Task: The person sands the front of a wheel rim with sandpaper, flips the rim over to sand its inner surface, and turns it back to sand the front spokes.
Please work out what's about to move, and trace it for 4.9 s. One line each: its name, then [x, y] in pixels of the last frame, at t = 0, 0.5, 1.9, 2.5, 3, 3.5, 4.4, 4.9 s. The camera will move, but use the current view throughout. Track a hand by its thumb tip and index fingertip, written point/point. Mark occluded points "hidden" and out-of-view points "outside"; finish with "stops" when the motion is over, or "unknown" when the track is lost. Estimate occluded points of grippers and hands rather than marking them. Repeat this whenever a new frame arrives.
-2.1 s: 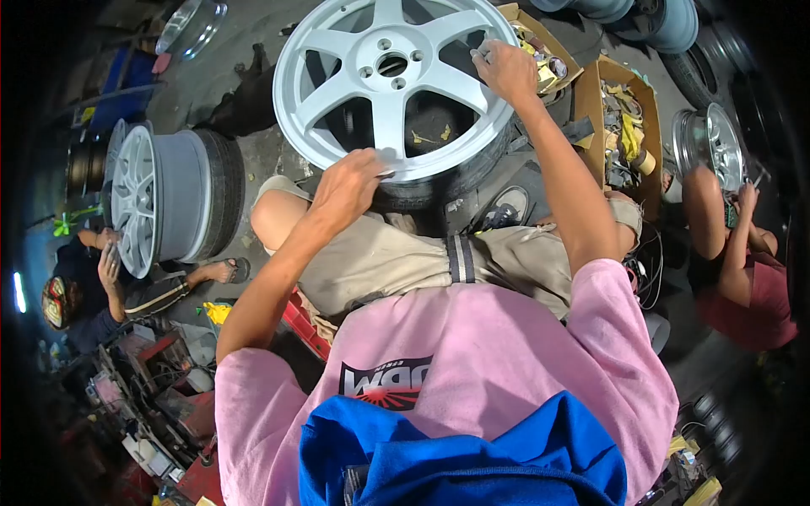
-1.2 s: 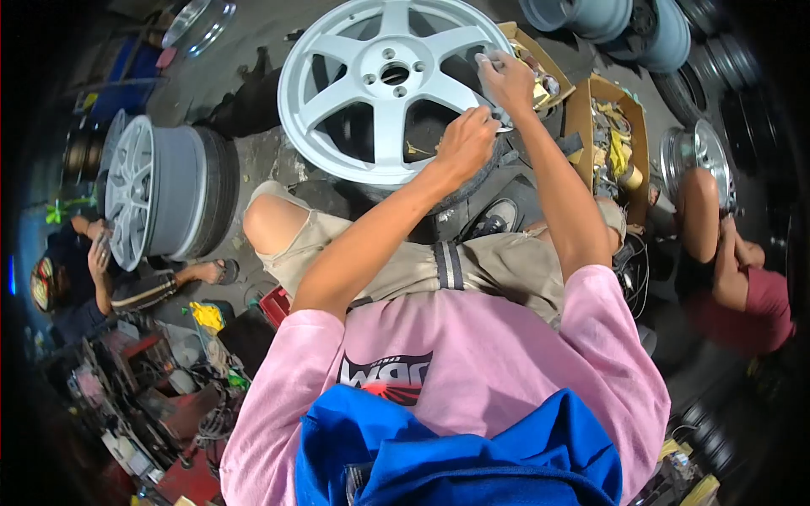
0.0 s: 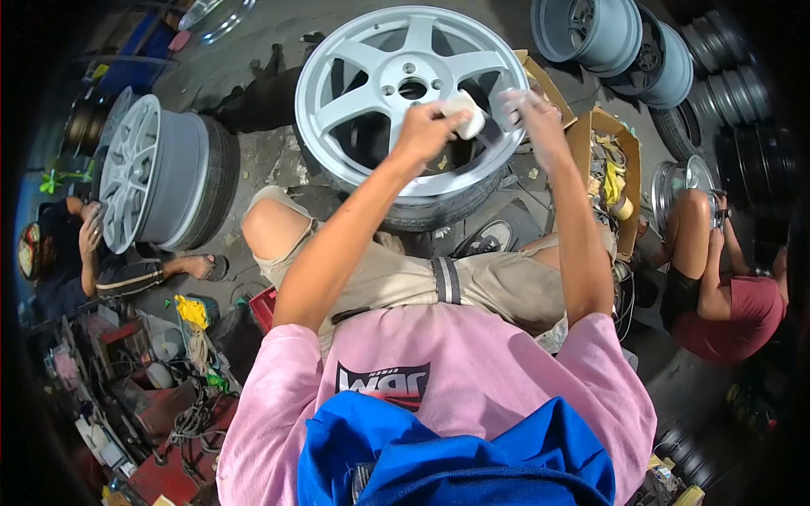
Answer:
light gray six-spoke wheel rim: [411, 89] [408, 86] [397, 87] [388, 87] [400, 89] [413, 88] stops
small piece of sandpaper: [464, 114] [533, 106] [494, 137] [502, 134] [472, 149] [501, 147] [459, 163] [491, 141]
left hand: [469, 116]/[469, 114] [345, 89]/[334, 89] [365, 138]/[349, 120] [370, 77]/[360, 68] [371, 74]/[360, 61] [317, 60]/[298, 59] [320, 68]/[312, 75] [320, 68]/[311, 73]
right hand: [514, 98]/[502, 97] [522, 108]/[534, 99] [498, 153]/[492, 143] [503, 143]/[503, 134] [468, 169]/[472, 165] [493, 152]/[509, 152] [459, 171]/[475, 166] [489, 153]/[497, 147]

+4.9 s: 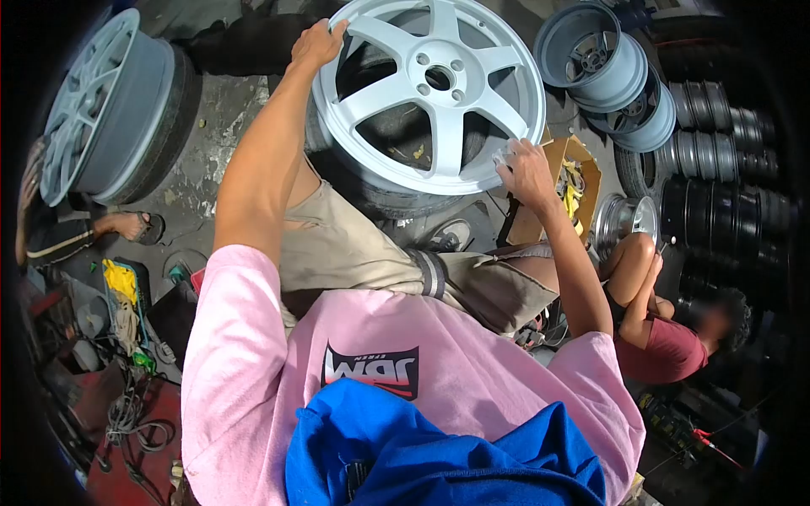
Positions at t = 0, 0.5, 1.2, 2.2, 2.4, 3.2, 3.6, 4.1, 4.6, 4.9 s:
small piece of sandpaper: [504, 156] [472, 166] [475, 168] [473, 167] [480, 163] [481, 165] [517, 152] [508, 151] [510, 151] [478, 163]
right hand: [500, 167]/[506, 162] [467, 177]/[478, 173] [479, 173]/[483, 171] [473, 178]/[474, 171] [479, 174]/[482, 168] [483, 173]/[488, 167] [517, 162]/[520, 155] [507, 160]/[512, 155] [506, 160]/[505, 158] [484, 174]/[483, 173]

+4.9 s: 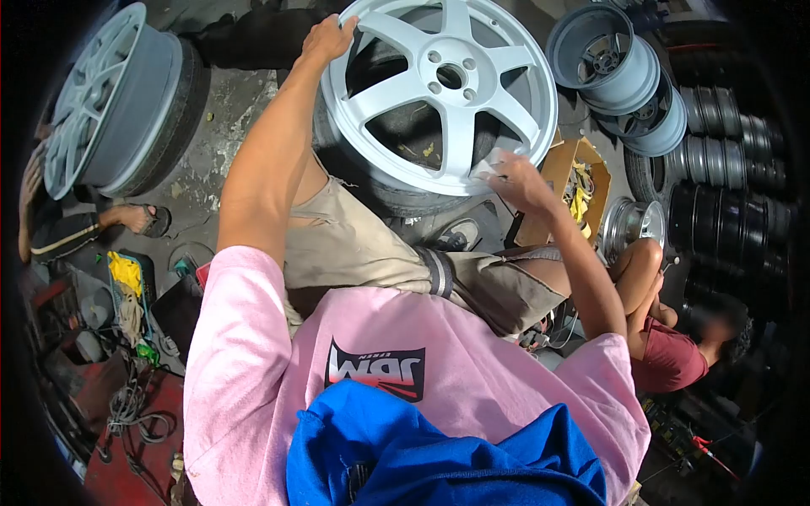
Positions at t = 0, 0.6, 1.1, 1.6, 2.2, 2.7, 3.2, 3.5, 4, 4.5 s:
small piece of sandpaper: [489, 164] [512, 158] [501, 145] [481, 167] [510, 170] [527, 152] [513, 166] [452, 172] [448, 171] [385, 134]
left hand: [356, 19]/[337, 20] [343, 45]/[328, 32] [345, 35]/[330, 21] [414, 115]/[391, 90] [434, 186]/[417, 170] [411, 200]/[412, 187] [410, 134]/[381, 125] [399, 109]/[376, 100] [396, 107]/[369, 97] [391, 75]/[367, 75]
right hand: [495, 175]/[494, 174] [510, 159]/[519, 156] [498, 151]/[495, 151] [484, 174]/[494, 171] [506, 178]/[514, 172] [522, 156]/[533, 158] [508, 170]/[507, 168] [446, 181]/[454, 177] [449, 188]/[454, 176] [387, 139]/[388, 146]

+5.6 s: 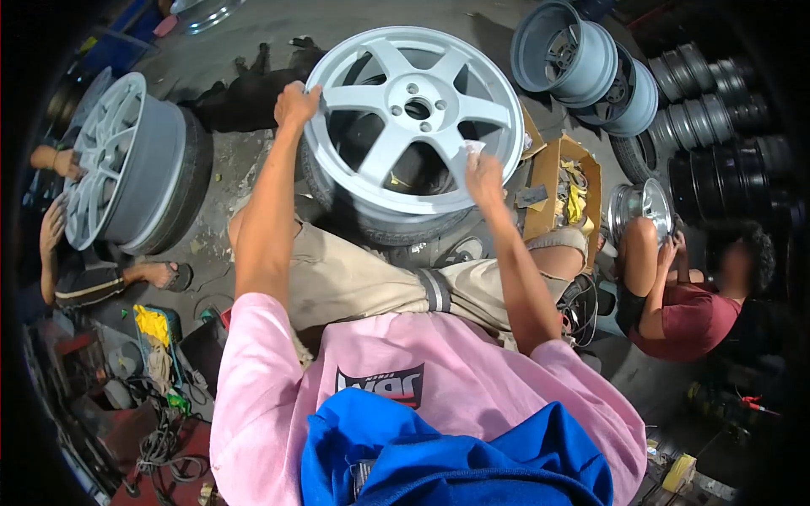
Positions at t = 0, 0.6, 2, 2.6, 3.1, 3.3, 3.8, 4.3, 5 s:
small piece of sandpaper: [475, 149] [477, 182] [482, 167] [446, 189] [435, 186] [432, 184] [435, 191] stops
left hand: [320, 88]/[305, 96] [368, 82]/[361, 76] [318, 81]/[301, 68] [326, 77]/[311, 73] stops
right hand: [468, 148]/[470, 162] [481, 188]/[484, 186] [481, 175]/[480, 172] [452, 203]/[453, 200] [440, 197]/[442, 192] [438, 197]/[442, 192] [432, 198]/[437, 201] [443, 200]/[442, 194] [433, 199]/[442, 203]

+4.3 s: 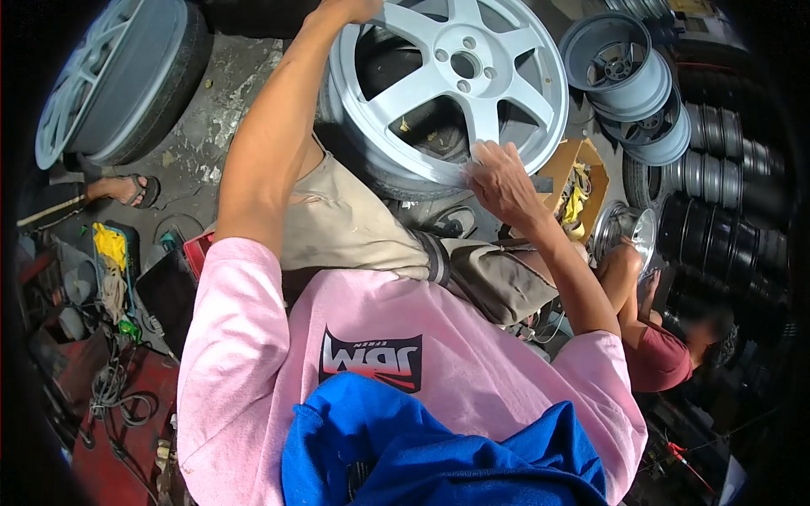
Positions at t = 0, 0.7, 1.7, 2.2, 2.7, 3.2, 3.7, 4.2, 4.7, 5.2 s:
small piece of sandpaper: [471, 168] [466, 170] [395, 129] [416, 123] [401, 132] [415, 141] [417, 138] [572, 106] [545, 99] [521, 167]
left hand: outside [374, 1]/outside [375, 1]/outside [377, 2]/outside [376, 4]/outside [376, 4]/outside [378, 5]/outside [358, 13]/[334, 4] [347, 55]/[331, 50] outside
right hand: [473, 180]/[474, 173] [462, 176]/[470, 182] [404, 121]/[403, 134] [424, 115]/[412, 140] [398, 145]/[409, 150] [410, 148]/[418, 156] [412, 142]/[421, 153] [568, 106]/[563, 105] [543, 92]/[538, 102] [519, 178]/[520, 171]

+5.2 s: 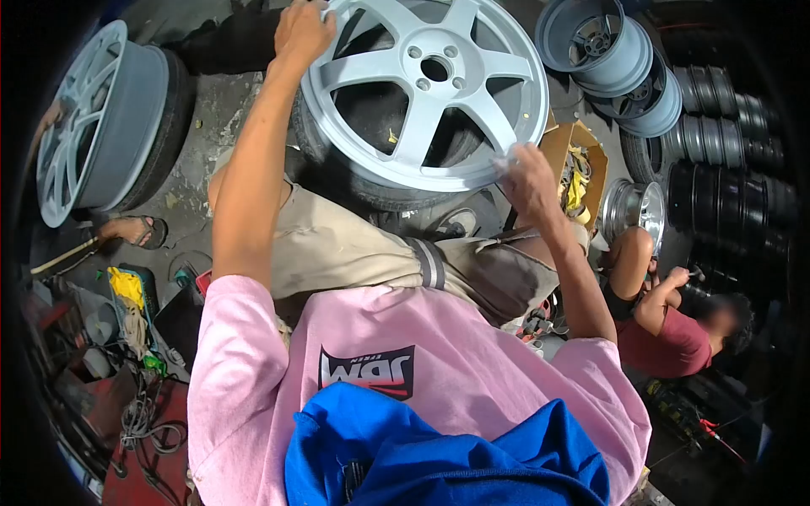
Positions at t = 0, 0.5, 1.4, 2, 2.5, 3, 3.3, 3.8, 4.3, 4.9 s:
small piece of sandpaper: [504, 162] [494, 168] [489, 164] [436, 161] [452, 165] [498, 165] [496, 164] [487, 161] [443, 168] [499, 158]
left hand: [336, 16]/[323, 11] [393, 62]/[375, 60] [411, 31]/[403, 28] [388, 50]/[369, 53] [398, 55]/[366, 62] [390, 63]/[370, 54] [380, 63]/[361, 51] [383, 63]/[360, 60] [385, 66]/[366, 56] [384, 67]/[364, 54]
right hand: [503, 173]/[503, 165] [491, 173]/[497, 164] [485, 174]/[490, 168] [430, 173]/[438, 174] [455, 170]/[463, 170] [505, 172]/[501, 160] [504, 170]/[504, 161] [488, 168]/[491, 164] [447, 175]/[451, 172] [502, 161]/[503, 153]

